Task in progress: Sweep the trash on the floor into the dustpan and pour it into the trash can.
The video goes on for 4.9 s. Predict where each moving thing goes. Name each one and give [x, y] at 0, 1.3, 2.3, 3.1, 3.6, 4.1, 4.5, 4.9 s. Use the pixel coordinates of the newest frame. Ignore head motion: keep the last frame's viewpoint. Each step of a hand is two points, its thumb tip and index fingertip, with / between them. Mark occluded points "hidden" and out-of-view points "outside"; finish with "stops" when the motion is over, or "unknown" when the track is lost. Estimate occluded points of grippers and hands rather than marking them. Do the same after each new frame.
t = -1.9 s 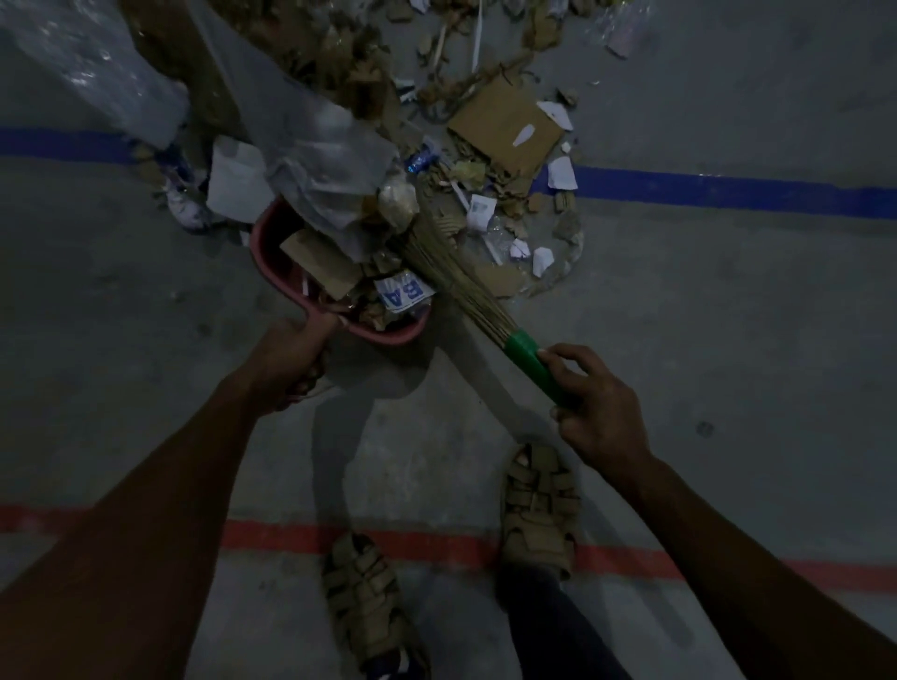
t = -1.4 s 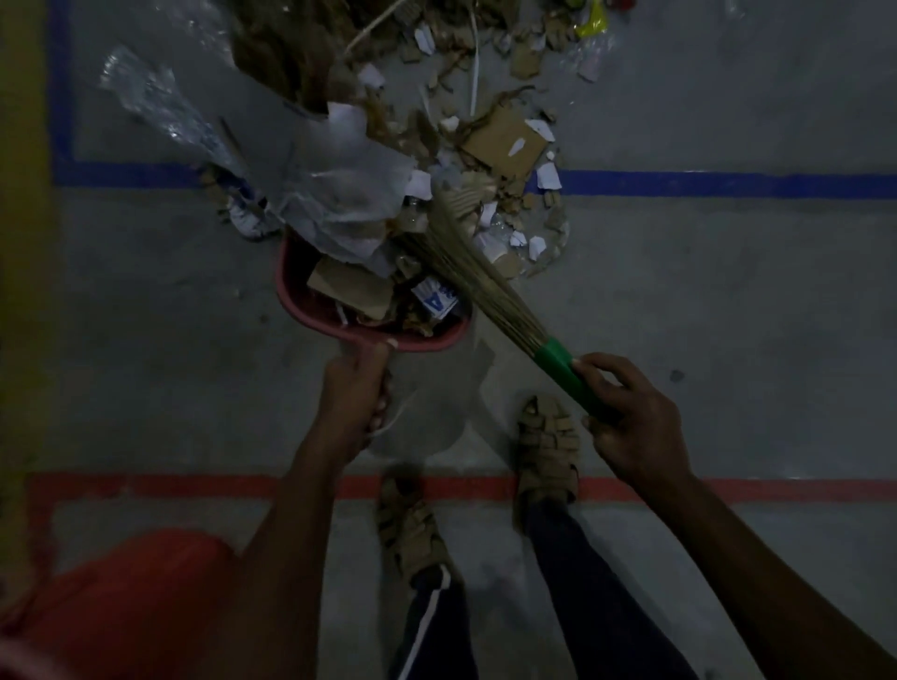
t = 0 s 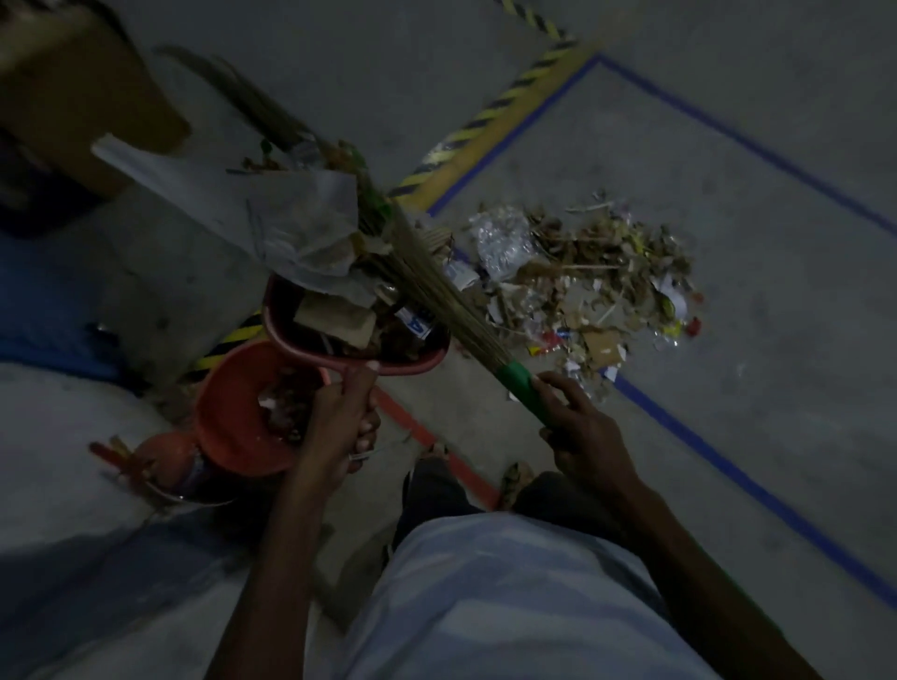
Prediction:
red plastic dustpan: [356, 320] [104, 396] [171, 424] [208, 428] [193, 367] [267, 326] [335, 293] [375, 223]
grass broom with green handle: [455, 315] [194, 337] [216, 386] [264, 375] [314, 343] [479, 310] [514, 309] [532, 274]
translucent white plastic bag: [266, 217] [64, 409] [190, 435] [234, 425] [260, 420] stops
left hand: [375, 364]/[369, 405] [141, 421]/[143, 459] [193, 437]/[183, 464] [238, 458]/[228, 468] [233, 433]/[244, 444] [331, 388]/[352, 410] [371, 359]/[402, 375] [393, 271]/[419, 312]
right hand: [545, 437]/[527, 379] [333, 398]/[287, 355] [288, 415]/[259, 392] [338, 420]/[314, 393] [394, 411]/[378, 373] [545, 394]/[535, 353] [572, 394]/[563, 351] [574, 356]/[570, 322]

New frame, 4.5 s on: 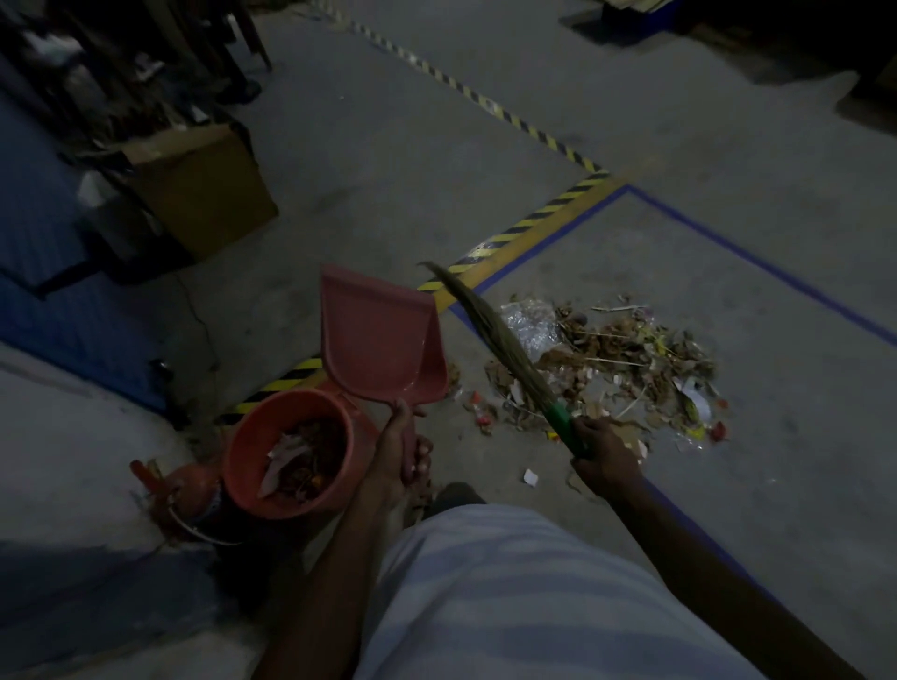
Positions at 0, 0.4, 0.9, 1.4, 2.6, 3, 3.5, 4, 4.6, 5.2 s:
red plastic dustpan: [381, 341] [422, 292] [392, 251] [376, 303] [450, 377] [449, 381] [457, 374] [469, 375] [506, 374] [524, 378]
grass broom with green handle: [530, 379] [549, 352] [501, 308] [465, 353] [503, 408] [524, 414] [503, 421] [531, 420] [547, 466] [555, 472]
pile of cardboard and paper scraps: [610, 372] [610, 372] [610, 372] [610, 372] [610, 372] [589, 373] [575, 361] [577, 363] [592, 368] [597, 379]
left hand: [400, 398]/[424, 419] [430, 330]/[447, 366] [402, 281]/[407, 307] [402, 324]/[412, 339] [455, 405]/[473, 412] [449, 404]/[459, 416] [457, 393]/[465, 412] [468, 394]/[467, 411] [499, 397]/[495, 410] [511, 400]/[498, 409]
right hand: [577, 463]/[571, 423] [582, 429]/[580, 398] [526, 364]/[527, 352] [487, 382]/[491, 374] [523, 442]/[529, 428] [539, 449]/[546, 437] [527, 455]/[531, 440] [549, 459]/[555, 447] [563, 500]/[569, 485] [551, 515]/[563, 503]

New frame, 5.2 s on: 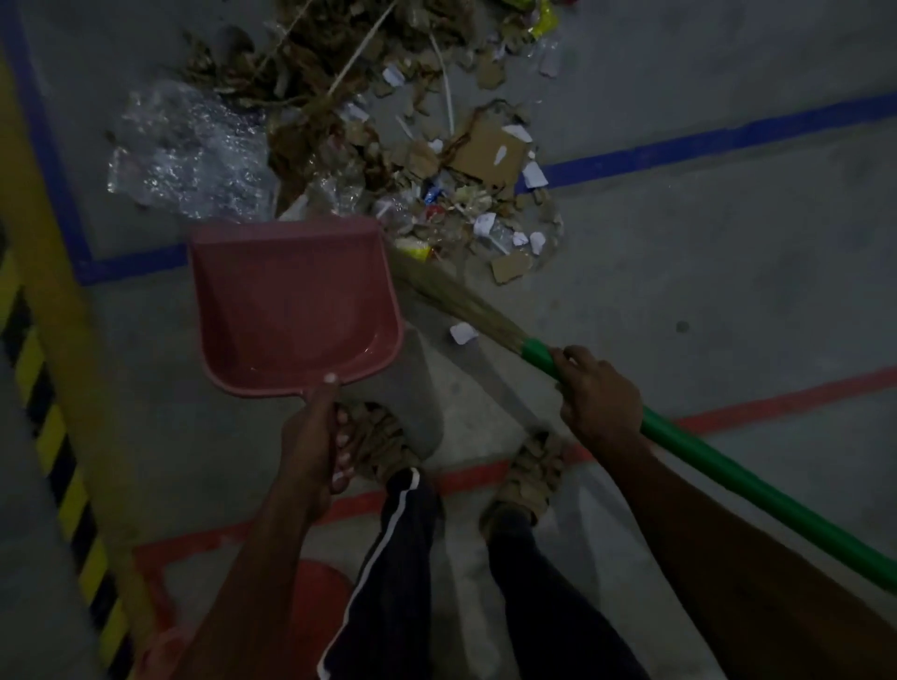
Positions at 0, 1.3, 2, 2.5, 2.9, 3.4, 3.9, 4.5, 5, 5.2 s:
red plastic dustpan: [296, 308] [433, 335] [275, 346] [254, 374] [277, 376] [288, 339] [298, 329] [294, 330] [288, 326] [274, 325]
grass broom with green handle: [502, 331] [603, 332] [416, 241] [341, 198] [357, 218] [386, 206] [399, 231] [387, 266] [375, 271] [366, 273]
pile of cardboard and paper scraps: [385, 126] [433, 151] [353, 114] [319, 113] [322, 122] [338, 113] [359, 130] [363, 150] [364, 159] [357, 150]
clear crinkled plastic wrap: [196, 154] [196, 154] [196, 154] [196, 154] [196, 154] [196, 154] [189, 177] [182, 178] [149, 208] [132, 191]
left hand: [331, 370]/[339, 419] [459, 394]/[462, 438] [305, 399]/[311, 442] [262, 419]/[258, 460] [294, 413]/[290, 445] [296, 371]/[296, 401] [301, 362]/[302, 394] [300, 352]/[298, 386] [294, 347]/[295, 382] [285, 346]/[282, 385]
right hand: [565, 393]/[557, 357] [614, 426]/[626, 396] [482, 348]/[483, 298] [401, 288]/[398, 233] [408, 304]/[400, 242] [435, 289]/[424, 234] [457, 314]/[441, 265] [456, 332]/[431, 290] [447, 334]/[420, 295] [440, 336]/[410, 296]

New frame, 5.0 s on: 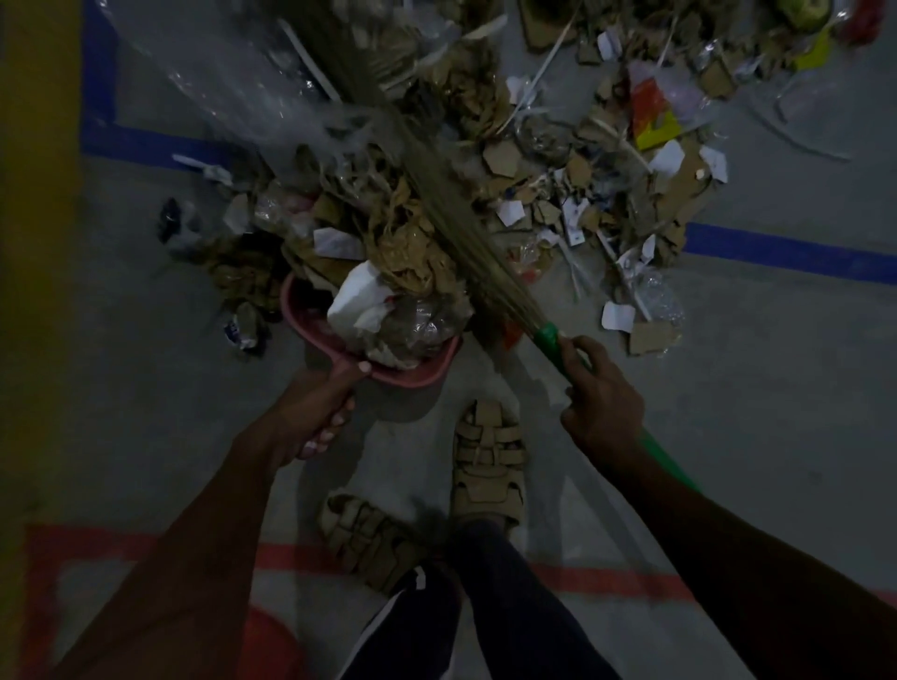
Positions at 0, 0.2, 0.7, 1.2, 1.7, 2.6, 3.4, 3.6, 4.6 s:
red plastic dustpan: [370, 322] [360, 320] [279, 325] hidden hidden hidden hidden hidden hidden
grass broom with green handle: [505, 287] [501, 288] [542, 282] hidden hidden hidden hidden hidden hidden
pile of cardboard and paper scraps: [547, 133] [552, 117] outside stops
clear crinkled plastic wrap: [238, 77] [224, 42] outside hidden hidden [82, 33] stops
left hand: [368, 356]/[352, 405] [365, 356]/[341, 413] [287, 421]/[264, 541] unknown
right hand: [574, 408]/[557, 343] [575, 412]/[554, 344] [646, 510]/[637, 404] unknown

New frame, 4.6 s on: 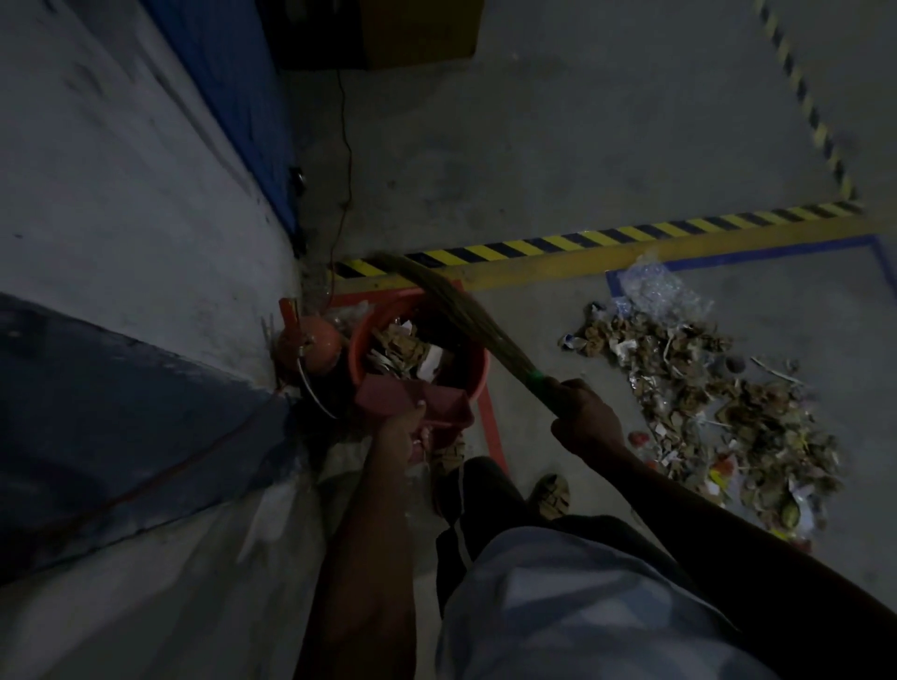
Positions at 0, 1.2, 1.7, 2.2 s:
red plastic dustpan: [413, 402] hidden hidden [385, 319]
grass broom with green handle: [505, 351] hidden hidden [418, 238]

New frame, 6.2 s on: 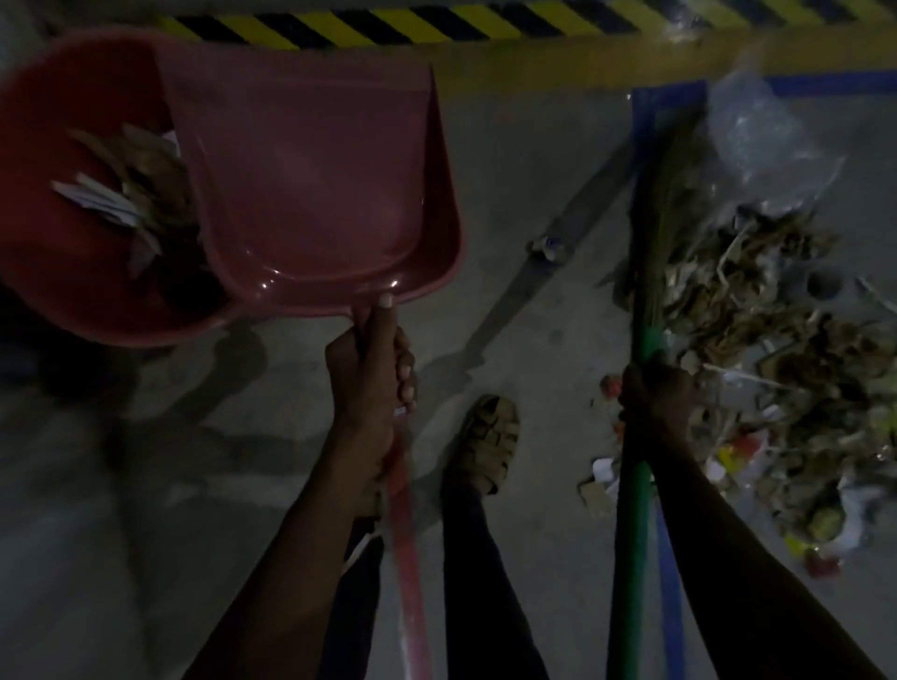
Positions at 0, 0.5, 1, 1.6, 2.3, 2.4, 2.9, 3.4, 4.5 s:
red plastic dustpan: [315, 185] [355, 204] [578, 244] [876, 277] [860, 252] [854, 221] [778, 53] [743, 74] [812, 302]
grass broom with green handle: hidden [525, 337] [698, 397] [869, 547] [834, 527] [822, 498] [801, 257] [766, 234] [775, 506]
pile of cardboard and paper scraps: [771, 365] [771, 365] [856, 418] outside outside outside outside outside outside
clear crinkled plastic wrap: [768, 144] [768, 144] [768, 144] [768, 144] [768, 144] [768, 144] [768, 144] [759, 150] [832, 360]
left hand: [388, 292]/[404, 349] [390, 316]/[391, 377] [562, 351]/[548, 399] [803, 374]/[767, 418] [790, 334]/[753, 371] [783, 305]/[750, 344] [725, 142]/[693, 187] [698, 154]/[667, 194] [747, 361]/[706, 390]

